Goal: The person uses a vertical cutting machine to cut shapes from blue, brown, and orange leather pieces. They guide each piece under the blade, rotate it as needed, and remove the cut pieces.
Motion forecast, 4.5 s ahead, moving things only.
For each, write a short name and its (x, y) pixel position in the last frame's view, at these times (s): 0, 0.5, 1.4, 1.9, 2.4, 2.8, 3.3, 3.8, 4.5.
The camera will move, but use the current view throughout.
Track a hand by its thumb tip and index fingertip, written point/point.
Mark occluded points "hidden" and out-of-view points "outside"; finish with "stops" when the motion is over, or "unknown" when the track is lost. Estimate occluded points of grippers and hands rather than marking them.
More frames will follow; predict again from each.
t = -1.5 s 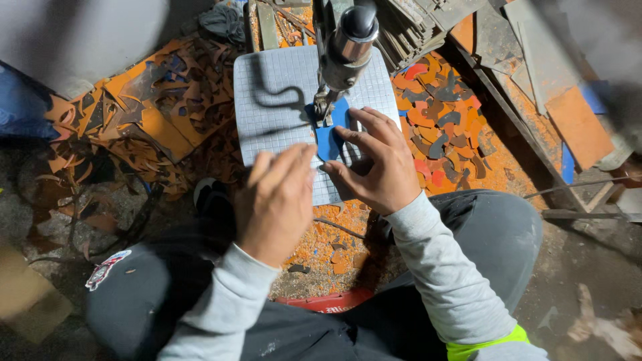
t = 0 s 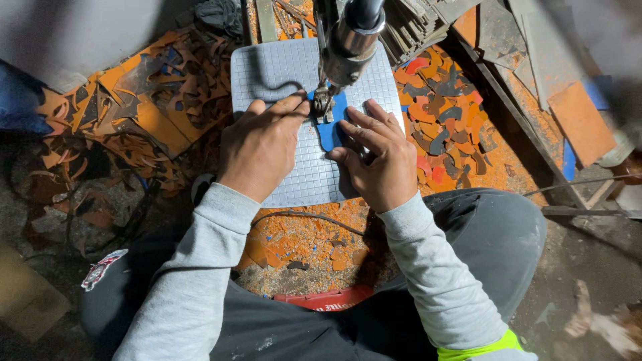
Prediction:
blue leather piece: (331, 118) (330, 118) (328, 113) (324, 111) (323, 107) (318, 103) (315, 99) (313, 97) (311, 95)
left hand: (297, 121)/(302, 108) (300, 116)/(303, 105) (304, 113)/(301, 105) (304, 113)/(301, 105) (302, 114)/(299, 107) (303, 112)/(295, 113) (303, 113)/(292, 111) (302, 113)/(291, 115) (299, 115)/(287, 117)
right hand: (333, 154)/(343, 123) (333, 151)/(343, 123) (336, 146)/(344, 124) (336, 144)/(344, 121) (339, 140)/(347, 119) (341, 137)/(346, 116) (340, 132)/(346, 112) (342, 126)/(345, 109) (343, 120)/(345, 105)

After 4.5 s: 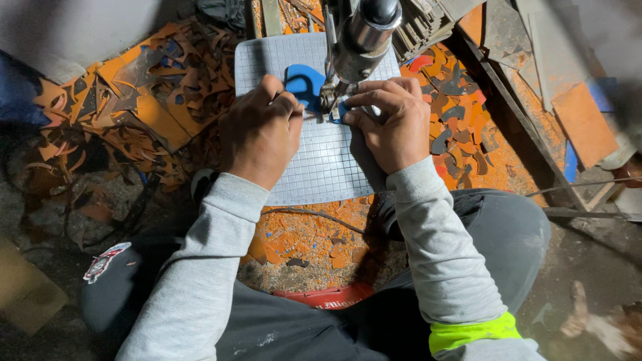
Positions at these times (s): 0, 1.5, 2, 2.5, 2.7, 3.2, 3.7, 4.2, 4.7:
blue leather piece: (316, 90) (351, 100) (412, 112) (411, 117) stops
brown leather piece: hidden hidden hidden (283, 206) (293, 175) (336, 201) (345, 155) (333, 149) (329, 147)
blue leather offcut strip: hidden (302, 108) (206, 143) (116, 174) stops
left hand: (303, 110)/(290, 113) (297, 116)/(285, 105) (188, 147)/(175, 146) (234, 123)/(265, 157) (240, 132)/(286, 147) (330, 188)/(325, 139) (332, 192)/(333, 173) (317, 182)/(319, 161) (316, 179)/(316, 161)
right hand: (347, 117)/(350, 102) (382, 127)/(374, 114) (440, 124)/(435, 126) (350, 225)/(352, 192) (318, 214)/(324, 193) (352, 200)/(347, 173) (362, 173)/(370, 150) (339, 181)/(348, 139) (337, 180)/(345, 136)

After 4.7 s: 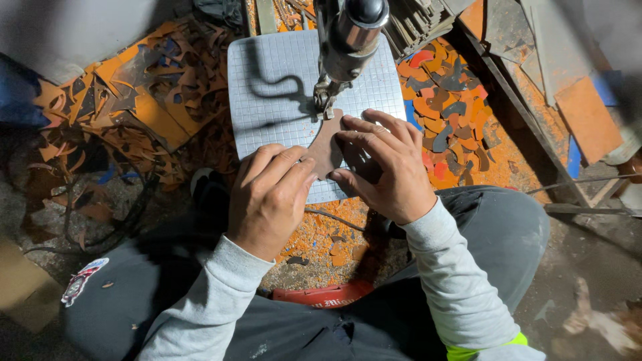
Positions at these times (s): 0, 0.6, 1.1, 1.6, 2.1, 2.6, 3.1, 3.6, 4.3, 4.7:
brown leather piece: (325, 145) (325, 145) (326, 144) (327, 143) (327, 142) (326, 140) (326, 137) (327, 136) stops
left hand: (312, 179)/(311, 160) (313, 177)/(312, 160) (313, 177)/(314, 161) (314, 175)/(313, 162) (313, 174)/(311, 161) (316, 172)/(312, 160) (308, 164)/(308, 154) (312, 160)/(311, 153) (314, 158)/(311, 150) (316, 157)/(313, 148)
right hand: (334, 179)/(342, 134) (335, 177)/(340, 131) (335, 175)/(340, 131) (335, 173)/(341, 128) (337, 170)/(340, 126) (329, 177)/(338, 135) (328, 171)/(341, 134) (331, 168)/(342, 133) (332, 162)/(341, 134) (336, 160)/(342, 132)

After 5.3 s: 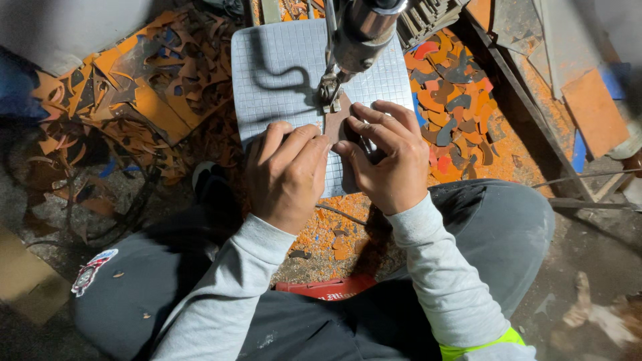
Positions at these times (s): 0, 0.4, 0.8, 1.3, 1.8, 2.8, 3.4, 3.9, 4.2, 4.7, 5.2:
brown leather piece: (337, 118) (337, 114) (339, 112) (341, 109) (340, 106) (336, 98) (335, 96) (333, 92) (331, 90) (329, 84) (324, 79)
left hand: (327, 148)/(324, 139) (318, 126)/(310, 72) (319, 123)/(312, 76) (315, 121)/(315, 79) (308, 117)/(313, 81) (302, 109)/(310, 87) (299, 107)/(308, 87) (298, 107)/(306, 87) stops
right hand: (340, 147)/(351, 121) (344, 143)/(353, 115) (345, 141)/(352, 113) (347, 136)/(356, 111) (348, 134)/(355, 106) (351, 122)/(357, 93) (351, 117)/(358, 90) (348, 114)/(357, 85) (346, 113)/(356, 85) (347, 111)/(355, 82) (348, 106)/(356, 76)

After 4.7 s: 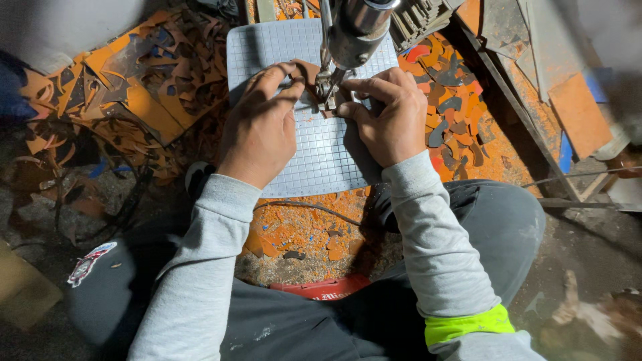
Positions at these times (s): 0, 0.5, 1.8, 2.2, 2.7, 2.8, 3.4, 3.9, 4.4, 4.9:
brown leather piece: (321, 84) (316, 79) (312, 75) (310, 74) (309, 75) (308, 73) (309, 72) (307, 53) (419, 70) hidden
left hand: (289, 105)/(298, 87) (288, 105)/(296, 89) (285, 105)/(291, 86) (284, 107)/(289, 84) (288, 104)/(289, 90) (289, 105)/(289, 92) (290, 102)/(287, 92) (282, 122)/(281, 109) (218, 190)/(211, 185) (293, 226)/(281, 227)
right hand: (339, 110)/(346, 81) (340, 105)/(347, 76) (337, 96)/(357, 75) (336, 95)/(353, 71) (336, 94)/(349, 69) (335, 94)/(347, 66) (333, 89)/(346, 62) (339, 72)/(348, 53) (429, 91)/(429, 93) (356, 163)/(358, 166)

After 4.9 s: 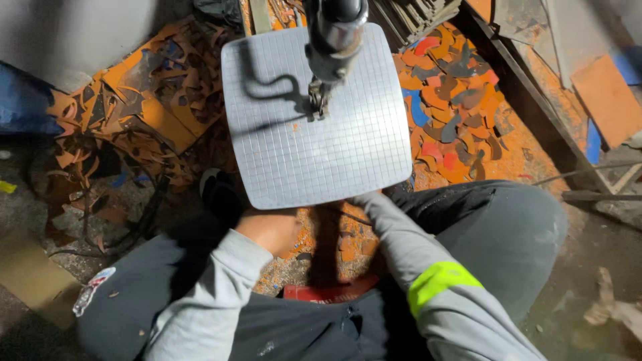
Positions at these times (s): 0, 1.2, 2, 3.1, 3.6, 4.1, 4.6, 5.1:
orange leather piece: hidden hidden (342, 161) (324, 145) (323, 144) (323, 142) (323, 145) (333, 143)
left hand: (298, 228)/(286, 229) (306, 236)/(298, 234) (318, 212)/(300, 193) (301, 173)/(297, 149) (305, 172)/(296, 149) (303, 172)/(294, 148) (301, 174)/(297, 152) (271, 165)/(268, 155)
right hand: (365, 161)/(367, 164) (313, 242)/(304, 235) (375, 146)/(368, 138) (335, 175)/(336, 128) (326, 184)/(339, 125) (324, 182)/(340, 121) (340, 169)/(345, 137) (336, 168)/(353, 149)

